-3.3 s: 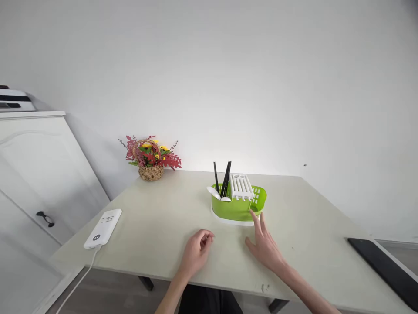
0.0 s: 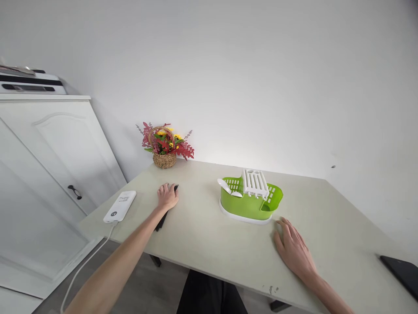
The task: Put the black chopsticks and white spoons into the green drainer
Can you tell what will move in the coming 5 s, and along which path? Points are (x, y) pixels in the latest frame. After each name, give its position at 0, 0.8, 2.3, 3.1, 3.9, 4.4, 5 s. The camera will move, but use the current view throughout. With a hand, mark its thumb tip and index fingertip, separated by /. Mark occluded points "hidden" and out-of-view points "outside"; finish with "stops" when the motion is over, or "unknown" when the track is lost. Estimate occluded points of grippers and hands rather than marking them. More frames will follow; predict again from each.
bunch of white spoons: (228, 188) (228, 188) (242, 192) (237, 178) (210, 194) (194, 202) (191, 207)
bunch of black chopsticks: (166, 209) (179, 213) stops
left hand: (177, 191)/(176, 186) (233, 175)/(240, 185) (247, 198)/(236, 191) (241, 170)/(236, 170) unknown

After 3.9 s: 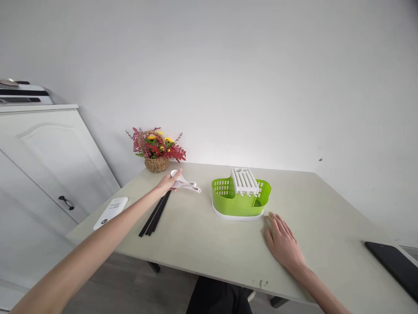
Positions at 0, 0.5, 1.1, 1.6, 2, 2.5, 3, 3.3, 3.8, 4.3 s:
green drainer: (240, 196) (240, 196) (240, 196) (240, 196) (240, 196) (244, 198) (226, 186) (193, 174) (183, 174) (180, 175)
bunch of white spoons: (195, 195) (181, 205) (178, 209) stops

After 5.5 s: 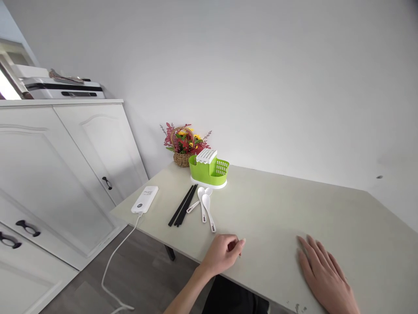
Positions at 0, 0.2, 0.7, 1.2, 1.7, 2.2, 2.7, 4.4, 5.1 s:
bunch of black chopsticks: (184, 205) (184, 205) (184, 205) (184, 205) (184, 205) (180, 201) (180, 190) hidden (239, 223)
left hand: (245, 240)/(237, 258) (245, 240)/(237, 258) (246, 240)/(238, 258) (192, 202)/(190, 209) (190, 204)/(183, 199) (189, 201)/(185, 195) (180, 199)/(180, 194) unknown

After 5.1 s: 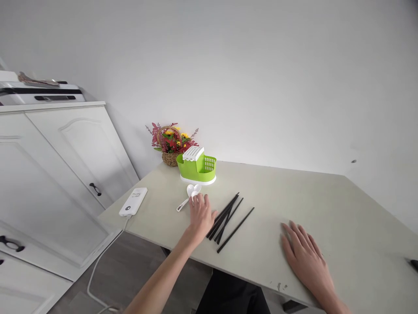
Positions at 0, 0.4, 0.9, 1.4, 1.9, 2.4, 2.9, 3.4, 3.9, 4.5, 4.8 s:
green drainer: (197, 167) (197, 167) (197, 167) (197, 167) (197, 167) (197, 167) (197, 167) (199, 165) (221, 169) (260, 179) (260, 180)
bunch of white spoons: (193, 194) (194, 197) (196, 197) (205, 195) (266, 216) (274, 222) (273, 225) (267, 234) stops
left hand: (214, 210)/(208, 198) (196, 208)/(189, 195) (194, 204)/(192, 203) (202, 202)/(202, 204) (260, 224)/(258, 225) (268, 231)/(270, 226) (272, 233)/(266, 223) (200, 156)/(197, 149) (226, 159)/(225, 154) (267, 169)/(270, 164) (242, 175)/(245, 170)
right hand: (284, 242)/(284, 226) (284, 242)/(285, 226) (285, 242)/(285, 227) (284, 240)/(285, 226) (286, 238)/(286, 224) (286, 236)/(290, 222) (286, 237)/(288, 223) (292, 237)/(289, 223) (298, 239)/(293, 224) stops

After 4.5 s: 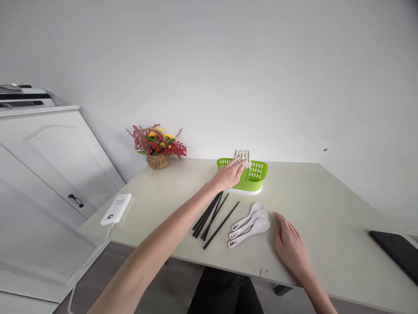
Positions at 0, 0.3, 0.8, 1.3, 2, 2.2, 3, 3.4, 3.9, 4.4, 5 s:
pair of black chopsticks: hidden hidden (209, 213) (207, 208) (191, 199) (189, 195) (197, 197) (195, 197) (193, 199) stops
left hand: (245, 166)/(248, 161) (223, 173)/(226, 169) (202, 217)/(201, 216) (201, 217)/(200, 217) (188, 211)/(186, 210) (182, 205)/(182, 209) (197, 211)/(202, 214) (194, 213)/(199, 214) (196, 215)/(195, 214) (192, 215)/(201, 214) (194, 219)/(201, 218)
right hand: (278, 229)/(274, 215) (278, 229)/(274, 215) (277, 229)/(274, 216) (277, 231)/(275, 217) (274, 230)/(275, 217) (275, 229)/(277, 218) (190, 185)/(195, 193) (187, 187)/(191, 195) (187, 187)/(190, 194) (185, 190)/(190, 197) (191, 179)/(195, 190)

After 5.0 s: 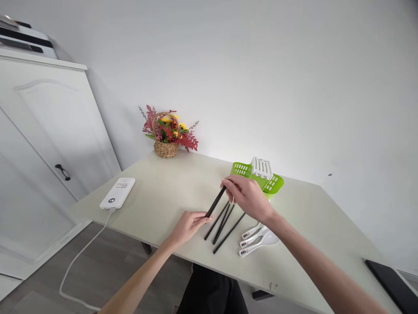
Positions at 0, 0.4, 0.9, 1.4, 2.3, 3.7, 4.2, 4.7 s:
pair of black chopsticks: (217, 200) (260, 151) (247, 162) stops
pair of black chopsticks: (216, 221) (216, 221) (216, 221) (216, 221) (217, 209) (246, 174) (250, 157) (248, 164)
left hand: (211, 218)/(216, 218) (207, 214)/(210, 211) (208, 212)/(211, 215) (213, 214)/(213, 217) (210, 213)/(213, 215) (228, 200)/(228, 200) (220, 185)/(222, 192) (217, 182)/(218, 183)
right hand: (227, 178)/(227, 189) (275, 127)/(273, 138) (252, 144)/(253, 151) (251, 161)/(254, 157) (264, 172)/(261, 160) (262, 153)/(262, 162) (257, 138)/(259, 146) (253, 145)/(255, 143)

